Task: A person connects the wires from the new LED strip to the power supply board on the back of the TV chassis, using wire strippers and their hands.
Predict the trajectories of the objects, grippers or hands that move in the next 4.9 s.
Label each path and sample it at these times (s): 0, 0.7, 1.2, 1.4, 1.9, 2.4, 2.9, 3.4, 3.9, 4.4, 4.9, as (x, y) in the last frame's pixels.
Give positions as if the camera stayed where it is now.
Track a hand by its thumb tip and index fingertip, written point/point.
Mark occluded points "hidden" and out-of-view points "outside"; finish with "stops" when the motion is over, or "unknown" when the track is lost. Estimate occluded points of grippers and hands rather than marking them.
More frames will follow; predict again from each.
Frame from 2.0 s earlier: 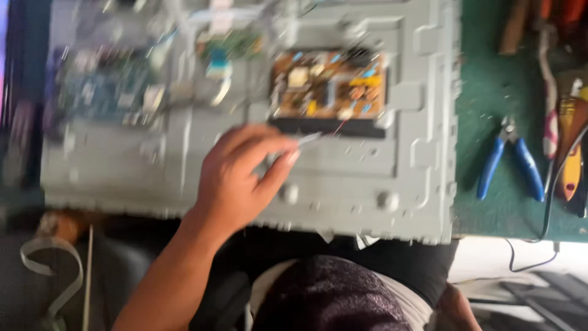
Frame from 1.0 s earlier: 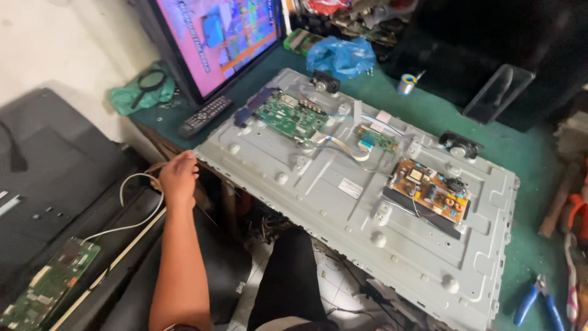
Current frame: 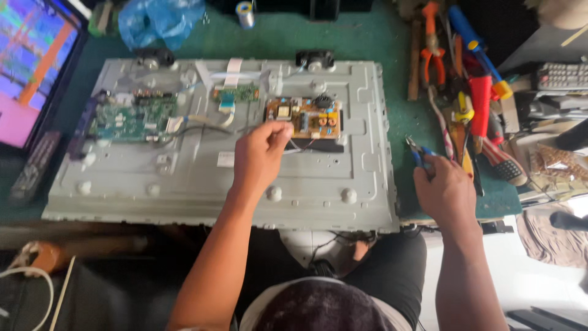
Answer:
blue-handled wire cutters: (421, 156) (449, 145) (363, 159) (338, 157) (388, 140) (345, 157) (331, 156) (329, 154) (328, 154) (329, 157) (434, 95)
thin white and red wires: (298, 147) (301, 139) (310, 143) (311, 143) (302, 147) (308, 145) (309, 142) (308, 140) (307, 141) (309, 144) (309, 146)
left hand: (288, 134)/(292, 130) (297, 141)/(293, 136) (309, 150)/(308, 145) (310, 149)/(307, 145) (298, 146)/(296, 142) (303, 147)/(302, 144) (307, 148)/(306, 145) (307, 148)/(306, 145) (307, 149)/(305, 145) (311, 148)/(307, 147) (304, 154)/(305, 155)
right hand: (425, 171)/(429, 164) (464, 142)/(442, 161) (351, 163)/(361, 164) (334, 165)/(345, 165) (380, 147)/(384, 130) (338, 167)/(343, 148) (324, 162)/(335, 164) (324, 161)/(338, 168) (325, 161)/(339, 169) (326, 162)/(342, 173) (424, 102)/(429, 137)

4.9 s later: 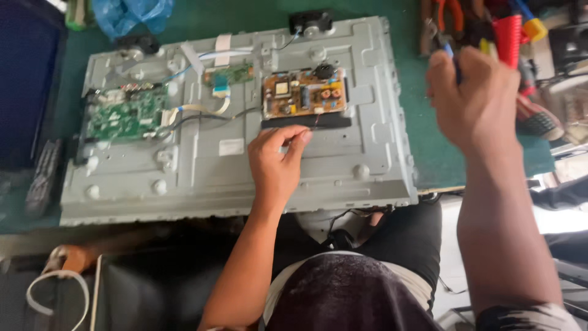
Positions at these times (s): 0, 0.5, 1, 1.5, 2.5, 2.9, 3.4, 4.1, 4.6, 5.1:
blue-handled wire cutters: (448, 53) (457, 144) (463, 160) (342, 141) (350, 116) (440, 106) (445, 121) (451, 142) (378, 137) (337, 127)
thin white and red wires: (311, 129) (311, 130) (312, 129) (313, 129) (310, 127) (311, 127) (297, 127) (293, 125) (313, 120) (309, 113)
left hand: (306, 139)/(307, 140) (307, 140)/(310, 139) (311, 141)/(312, 140) (315, 139)/(312, 135) (309, 135)/(307, 135) (307, 139)/(309, 139) (250, 136)/(262, 121) (280, 123)/(282, 115) (309, 127)/(306, 121) (305, 124)/(294, 114)
right hand: (438, 64)/(446, 105) (452, 154)/(463, 153) (452, 180)/(465, 144) (335, 150)/(348, 152) (349, 121)/(362, 135) (430, 111)/(440, 136) (447, 166)/(439, 131) (439, 152)/(444, 125) (366, 145)/(376, 140) (328, 136)/(338, 138)

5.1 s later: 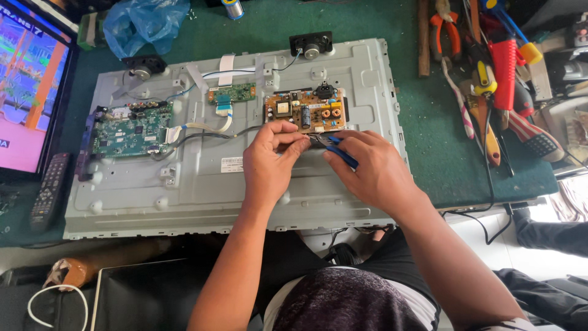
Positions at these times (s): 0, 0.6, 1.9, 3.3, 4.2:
blue-handled wire cutters: (337, 150) (333, 150) (428, 127) (425, 136) (425, 136)
thin white and red wires: (310, 135) (309, 135) (302, 146) (299, 134) (312, 130)
left hand: (307, 145)/(296, 135) (307, 145)/(296, 134) (296, 148)/(296, 151) (283, 150)/(280, 128) (305, 136)/(300, 138)
right hand: (329, 157)/(339, 158) (327, 158)/(340, 163) (420, 134)/(438, 127) (324, 139)/(324, 131) (327, 133)/(331, 128)

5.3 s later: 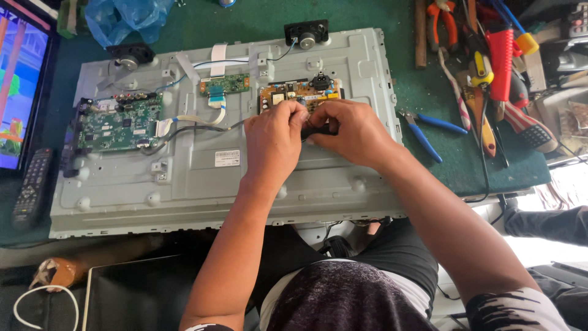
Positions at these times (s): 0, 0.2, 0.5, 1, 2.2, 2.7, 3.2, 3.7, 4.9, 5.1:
orange-handled soldering iron: hidden hidden hidden hidden hidden hidden hidden hidden outside (473, 163)
thin white and red wires: (306, 124) (307, 121) (309, 122) (308, 133) (308, 133) (344, 123) (339, 121) (331, 129) (337, 126) (337, 127)
left hand: (306, 117)/(303, 120) (306, 117)/(304, 121) (304, 122)/(302, 127) (287, 127)/(285, 128) (294, 128)/(292, 124) (341, 135)/(340, 129) (336, 130)/(333, 128) (330, 142)/(330, 140) (335, 135)/(332, 140) (335, 134)/(332, 137)
right hand: (315, 143)/(315, 128) (317, 133)/(316, 125) (320, 130)/(320, 123) (342, 122)/(341, 118) (349, 149)/(348, 143) (353, 134)/(353, 122) (422, 117)/(425, 105) outside (579, 79)/outside (492, 179)/(486, 171)

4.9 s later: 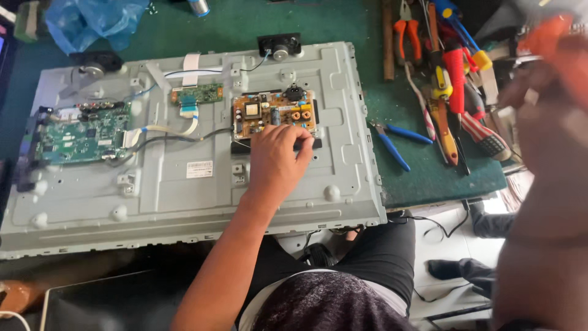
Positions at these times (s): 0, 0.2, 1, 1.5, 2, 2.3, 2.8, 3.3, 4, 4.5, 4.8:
orange-handled soldering iron: (556, 46) (438, 172) (380, 177) (378, 176) (380, 177) (378, 176) (378, 174) (433, 141) (329, 107) (365, 99) (417, 92)
left hand: (309, 145)/(306, 150) (310, 145)/(306, 148) (312, 143)/(308, 144) (311, 144)/(309, 144) (312, 143)/(308, 143) (312, 142)/(309, 143) (312, 142)/(309, 143) (314, 143)/(311, 140) (313, 145)/(311, 137) (312, 142)/(310, 140) (311, 142)/(309, 142)
right hand: (526, 95)/(535, 67) (455, 187)/(450, 180) (385, 189)/(383, 179) (382, 187)/(380, 177) (385, 188)/(384, 178) (381, 186)/(379, 177) (381, 183)/(380, 175) (437, 158)/(441, 150) (326, 139)/(321, 125) (343, 130)/(353, 120) (383, 117)/(403, 110)

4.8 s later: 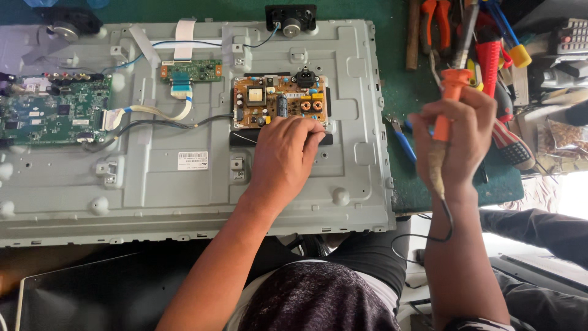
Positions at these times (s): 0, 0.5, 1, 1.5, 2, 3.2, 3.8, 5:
orange-handled soldering iron: (452, 92) (386, 101) (350, 98) (461, 104) (458, 129) (461, 135) (461, 136) (466, 139)
thin white and red wires: (324, 131) (322, 123) (322, 127) (315, 129) (338, 124) (342, 131) (339, 133) (284, 148)
left hand: (321, 139)/(319, 140) (316, 132)/(316, 137) (318, 133)/(316, 131) (314, 144)/(312, 131) (326, 131)/(328, 130) (336, 139)/(341, 142) (333, 153)/(338, 142) (341, 175)/(349, 153)
right hand: (407, 118)/(432, 112) (356, 133)/(373, 127) (338, 126)/(340, 120) (426, 124)/(447, 128) (430, 142)/(444, 151) (440, 148)/(447, 151) (441, 148)/(447, 152) (442, 153)/(448, 157)

